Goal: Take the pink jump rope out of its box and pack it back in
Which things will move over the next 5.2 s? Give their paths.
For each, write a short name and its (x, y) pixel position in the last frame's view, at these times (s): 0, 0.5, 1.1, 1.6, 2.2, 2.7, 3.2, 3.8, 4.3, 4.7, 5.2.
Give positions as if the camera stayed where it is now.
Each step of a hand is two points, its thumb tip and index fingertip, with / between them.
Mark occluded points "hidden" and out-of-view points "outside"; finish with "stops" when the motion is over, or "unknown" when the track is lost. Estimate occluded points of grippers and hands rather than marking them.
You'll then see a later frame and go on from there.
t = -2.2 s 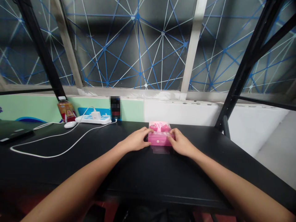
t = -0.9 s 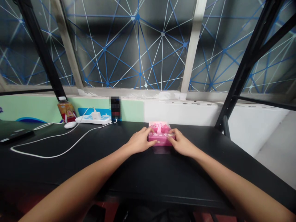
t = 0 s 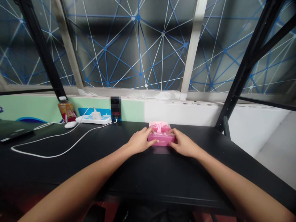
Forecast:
pink jump rope: (160, 129) (160, 130) (159, 129) (160, 129) (160, 131) (160, 131) (160, 132) (161, 135) (161, 137) (163, 150) (165, 154)
pink cardboard insert tray: (160, 138) (160, 138) (160, 137) (160, 138) (159, 139) (160, 140) (160, 140) (159, 144) (159, 151) (165, 162) (165, 162)
left hand: (156, 141)/(154, 132) (151, 144)/(154, 134) (150, 143)/(154, 134) (153, 142)/(156, 135) (149, 146)/(157, 134) (152, 143)/(159, 136) (149, 143)/(157, 138) (154, 140)/(155, 138) (156, 136)/(154, 134) (154, 131)/(154, 128) (160, 149)/(155, 142)
right hand: (171, 143)/(169, 135) (174, 143)/(171, 136) (172, 145)/(168, 137) (171, 143)/(167, 140) (170, 144)/(169, 143) (171, 141)/(164, 135) (171, 143)/(164, 136) (166, 154)/(166, 156) (171, 172)/(168, 177) (174, 181)/(165, 178) (168, 146)/(170, 141)

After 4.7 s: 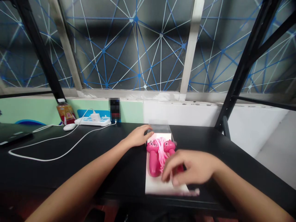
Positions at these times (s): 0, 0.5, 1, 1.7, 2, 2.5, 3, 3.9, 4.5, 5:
pink jump rope: (161, 154) (163, 158) (162, 155) (159, 153) (159, 154) (158, 154) (156, 153) (158, 148) (155, 147) (158, 139)
clear plastic box: (160, 131) (159, 130) (159, 130) (159, 130) (159, 130) (157, 131) (157, 130) (159, 132) (158, 137) (160, 136)
pink cardboard insert tray: (162, 165) (162, 165) (162, 165) (161, 166) (162, 166) (161, 166) (160, 164) (161, 158) (157, 160) (160, 148)
left hand: (153, 133)/(153, 130) (158, 152)/(153, 144) (155, 147)/(152, 144) (156, 146)/(153, 140) (152, 135)/(154, 128) (149, 138)/(151, 135) (146, 138)/(150, 134) (147, 140)/(153, 137) (145, 142)/(153, 139) (148, 141)/(154, 141)
right hand: (173, 188)/(163, 184) (167, 149)/(169, 144) (168, 145)/(168, 143) (157, 169)/(148, 163) (159, 171)/(148, 166) (159, 172)/(150, 168) (158, 167)/(151, 164) (154, 162)/(151, 151) (150, 213)/(143, 186) (162, 178)/(152, 161)

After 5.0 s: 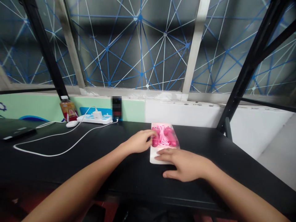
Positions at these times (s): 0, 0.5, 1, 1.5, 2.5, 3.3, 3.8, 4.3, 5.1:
pink jump rope: (163, 138) (162, 134) (162, 132) (162, 131) (162, 132) (161, 133) (162, 133) (161, 138) (164, 156)
pink cardboard insert tray: (163, 147) (162, 141) (162, 140) (163, 141) (162, 141) (163, 141) (163, 142) (160, 148) (167, 169)
left hand: (152, 140)/(158, 140) (157, 149)/(159, 139) (154, 144)/(156, 138) (151, 143)/(155, 138) (153, 142)/(157, 138) (150, 143)/(156, 138) (156, 138)/(157, 140) (155, 141)/(155, 140) (157, 133)/(153, 129)
right hand: (166, 176)/(155, 159) (171, 146)/(168, 133) (174, 143)/(172, 138) (176, 145)/(172, 138) (172, 144)/(168, 134) (177, 146)/(166, 136) (173, 144)/(167, 137) (167, 169)/(158, 164) (188, 212)/(165, 194)

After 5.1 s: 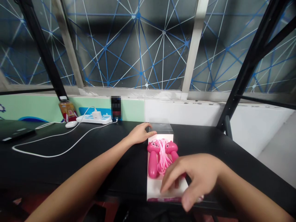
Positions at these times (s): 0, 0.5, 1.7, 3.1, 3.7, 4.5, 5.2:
pink jump rope: (162, 157) (165, 159) (163, 155) (162, 152) (162, 148) (163, 142) (161, 136)
clear plastic box: (160, 129) (161, 130) (161, 130) (162, 129) (161, 129) (164, 135) (162, 136)
pink cardboard insert tray: (164, 169) (164, 169) (163, 166) (165, 162) (165, 158) (164, 156) (162, 144)
left hand: (156, 133)/(152, 129) (158, 155)/(154, 146) (159, 146)/(156, 140) (150, 136)/(153, 134) (150, 136)/(154, 134) (151, 138)/(157, 136) (156, 139)/(156, 138)
right hand: (188, 216)/(163, 197) (169, 154)/(168, 143) (166, 169)/(153, 159) (160, 166)/(156, 152) (158, 164)/(155, 149) (161, 197)/(153, 177) (170, 147)/(167, 134)

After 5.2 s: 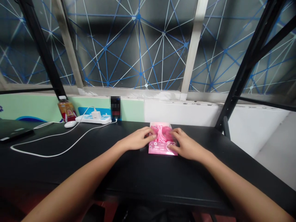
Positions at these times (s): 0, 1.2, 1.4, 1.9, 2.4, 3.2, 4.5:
pink jump rope: (161, 134) (161, 130) (160, 130) (161, 132) (161, 132) (161, 135) (165, 153)
clear plastic box: (161, 135) (161, 135) (160, 134) (162, 136) (162, 136) (161, 135) (160, 128)
pink cardboard insert tray: (162, 142) (160, 139) (160, 138) (162, 141) (162, 141) (161, 143) (165, 162)
left hand: (155, 138)/(156, 136) (152, 143)/(156, 136) (152, 142)/(157, 136) (152, 145)/(156, 138) (150, 143)/(157, 137) (154, 141)/(158, 137) (152, 130)/(151, 127)
right hand: (170, 146)/(166, 133) (172, 144)/(169, 144) (170, 157)/(166, 147) (172, 145)/(166, 138) (175, 145)/(166, 137) (171, 157)/(164, 148) (175, 146)/(170, 145)

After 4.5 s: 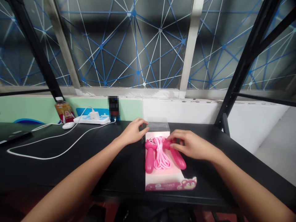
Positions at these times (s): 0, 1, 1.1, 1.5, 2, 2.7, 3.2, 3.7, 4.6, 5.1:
pink jump rope: (162, 153) (161, 152) (161, 152) (160, 149) (159, 148) (160, 140) (160, 131) (160, 133) (160, 129) (159, 129)
clear plastic box: (158, 128) (158, 128) (158, 128) (158, 126) (157, 127) (160, 134) (161, 131) (160, 134) stops
pink cardboard insert tray: (163, 163) (163, 163) (163, 163) (163, 157) (163, 157) (161, 154) (161, 143) (160, 140) (160, 138) (159, 138)
left hand: (149, 129)/(148, 126) (155, 145)/(151, 142) (155, 144)/(151, 140) (148, 131)/(150, 125) (146, 133)/(149, 132) (148, 133)/(154, 129) (150, 136)/(156, 136) (154, 144)/(155, 137) (148, 141)/(152, 136) (150, 141)/(154, 135)
right hand: (172, 146)/(168, 144) (166, 143)/(168, 140) (161, 153)/(158, 144) (162, 163)/(152, 154) (162, 161)/(153, 155) (162, 194)/(151, 173) (161, 164)/(155, 152) (169, 145)/(166, 131) (172, 141)/(172, 136) (169, 156)/(165, 145)

